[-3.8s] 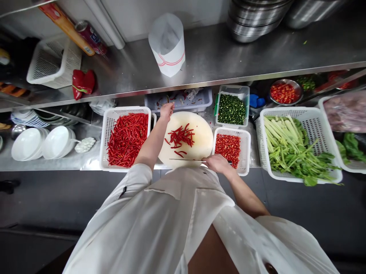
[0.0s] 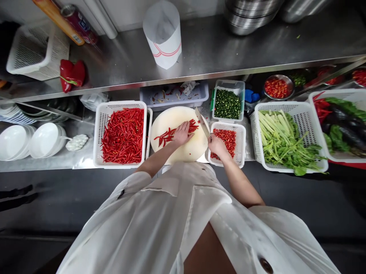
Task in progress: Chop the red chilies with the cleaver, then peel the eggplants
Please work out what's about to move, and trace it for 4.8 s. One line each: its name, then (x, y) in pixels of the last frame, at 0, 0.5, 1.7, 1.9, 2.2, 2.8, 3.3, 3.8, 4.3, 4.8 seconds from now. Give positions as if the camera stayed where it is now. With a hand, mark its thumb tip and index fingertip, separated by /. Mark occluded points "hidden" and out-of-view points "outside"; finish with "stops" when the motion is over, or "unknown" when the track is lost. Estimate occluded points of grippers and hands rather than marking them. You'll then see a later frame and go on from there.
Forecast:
steel cleaver: (203, 125) (207, 125) (201, 121) (196, 118) (191, 115) (188, 114) (188, 116) (187, 117) stops
left hand: (194, 133)/(191, 122) (196, 123)/(198, 123) (193, 132)/(193, 123) (194, 131)/(195, 127) (195, 131)/(196, 131) (192, 133)/(194, 132) (191, 134)/(192, 132) (190, 134)/(192, 133) stops
right hand: (209, 137)/(209, 137) (213, 137)/(212, 138) (208, 132)/(208, 133) (204, 129)/(205, 130) (199, 125)/(200, 126) (196, 126)/(199, 127) (194, 127)/(197, 128) (192, 128)/(196, 129) stops

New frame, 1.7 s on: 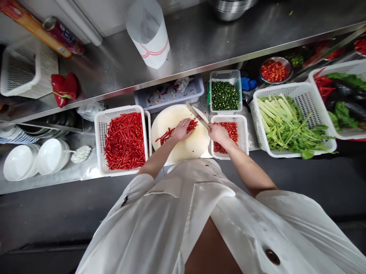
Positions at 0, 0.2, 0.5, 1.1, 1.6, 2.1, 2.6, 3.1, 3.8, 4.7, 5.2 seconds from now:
steel cleaver: (199, 117) (194, 115) (189, 112) (185, 112) (186, 114) (184, 115) (183, 114) (183, 116) (185, 115) (191, 115) (191, 116)
left hand: (193, 130)/(192, 120) (194, 129)/(195, 124) (194, 128)/(196, 128) (192, 130)/(193, 129) (191, 131)/(192, 130) (190, 132)/(191, 130) (189, 133)/(191, 131) (187, 133)/(189, 131) (188, 135)/(187, 125) (192, 132)/(193, 128) (190, 133)/(187, 121)
right hand: (208, 127)/(208, 129) (203, 125)/(205, 126) (197, 122)/(199, 122) (195, 123)/(198, 124) (193, 124)/(196, 125) (191, 125)/(195, 126) (191, 126)/(195, 126) (189, 127)/(193, 127) (191, 125)/(193, 125) (198, 126)/(199, 127) (196, 125)/(199, 126)

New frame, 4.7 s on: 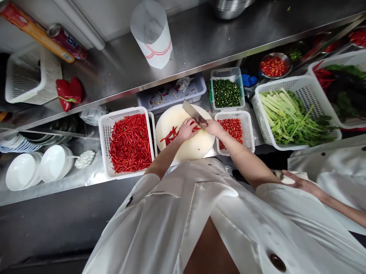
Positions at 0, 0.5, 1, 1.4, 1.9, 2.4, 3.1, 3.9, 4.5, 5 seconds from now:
steel cleaver: (195, 114) (195, 115) (195, 115) (194, 114) (194, 115) (193, 115) (187, 114) (187, 115) (185, 116) (184, 116)
left hand: (197, 130)/(197, 127) (195, 131)/(191, 120) (190, 133)/(188, 122) (195, 128)/(194, 126) (195, 128)/(195, 126) (195, 128)/(196, 127) (194, 131)/(196, 128) (192, 132)/(194, 131) (189, 133)/(192, 132) (186, 130)/(188, 127)
right hand: (203, 124)/(204, 125) (201, 123)/(203, 125) (200, 125)/(202, 126) (203, 125)/(204, 125) (202, 126)/(204, 126) (202, 126)/(204, 127) (195, 124)/(198, 124) (191, 126)/(197, 126) (192, 127)/(196, 127) (192, 127)/(193, 128)

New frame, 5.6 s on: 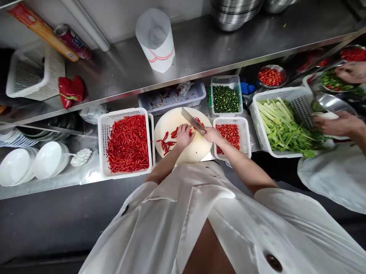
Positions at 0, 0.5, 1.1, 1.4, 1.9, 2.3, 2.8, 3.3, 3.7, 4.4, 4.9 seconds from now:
steel cleaver: (194, 121) (194, 119) (187, 120) (185, 120) (191, 120) (184, 120) (184, 121) (183, 123) (183, 124) (187, 126) (195, 122)
left hand: (195, 133)/(192, 127) (191, 135)/(189, 128) (191, 135)/(191, 134) (189, 136)/(191, 134) (189, 135)/(189, 131) (189, 138)/(190, 136) (188, 140)/(190, 137) (187, 140)/(188, 138) (186, 140)/(187, 139) (186, 140)/(182, 129) (191, 138)/(189, 129)
right hand: (201, 131)/(202, 132) (203, 130)/(203, 131) (195, 130)/(197, 131) (194, 130)/(196, 131) (198, 131)/(200, 132) (192, 131)/(195, 131) (191, 133)/(194, 133) (190, 133)/(193, 134) (190, 135)/(192, 135) (195, 136)/(194, 136) (203, 133)/(203, 132)

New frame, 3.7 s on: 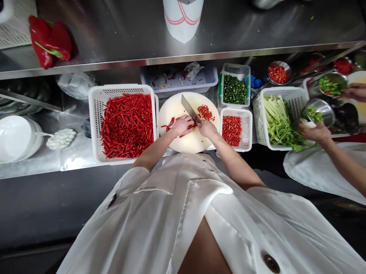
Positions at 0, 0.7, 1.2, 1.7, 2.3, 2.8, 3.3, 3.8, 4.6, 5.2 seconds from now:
steel cleaver: (191, 110) (196, 112) (203, 108) (202, 107) (192, 105) (194, 106) (190, 103) (189, 107) (199, 113) (199, 113)
handful of red chilies: (185, 127) (183, 123) (191, 123) (191, 121) (189, 122) (189, 122) (188, 122) (187, 124) stops
left hand: (193, 127)/(193, 126) (192, 127)/(189, 114) (197, 125)/(196, 115) (199, 123)/(197, 119) (196, 123)/(197, 122) (196, 123)/(197, 122) (195, 124)/(196, 123) (193, 125)/(194, 125) (177, 125)/(178, 125) (178, 126)/(177, 126)
right hand: (198, 122)/(199, 122) (202, 123)/(201, 123) (211, 121)/(210, 120) (209, 119)/(209, 119) (200, 118)/(202, 118) (200, 117)/(202, 118) (199, 118)/(201, 119) (197, 120)/(199, 121) (207, 123)/(206, 124) (208, 124)/(207, 124)

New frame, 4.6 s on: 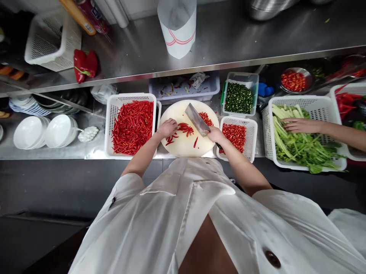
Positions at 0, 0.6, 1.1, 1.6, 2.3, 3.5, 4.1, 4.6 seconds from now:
steel cleaver: (198, 120) (198, 120) (196, 121) (196, 120) (199, 116) (189, 114) (189, 115) (187, 117)
handful of red chilies: (184, 129) (184, 129) (184, 129) (184, 129) (192, 130) (191, 132) stops
left hand: (176, 130)/(178, 130) (178, 132)/(177, 132) (186, 130)/(184, 129) (181, 110)/(178, 105) (199, 135)/(194, 122) (195, 135)/(196, 134) stops
right hand: (205, 130)/(205, 131) (206, 132)/(206, 131) (203, 132)/(204, 132) (204, 132)/(204, 133) (205, 129)/(207, 129) (198, 128)/(200, 128) (196, 129)/(199, 130) (193, 129)/(196, 131)

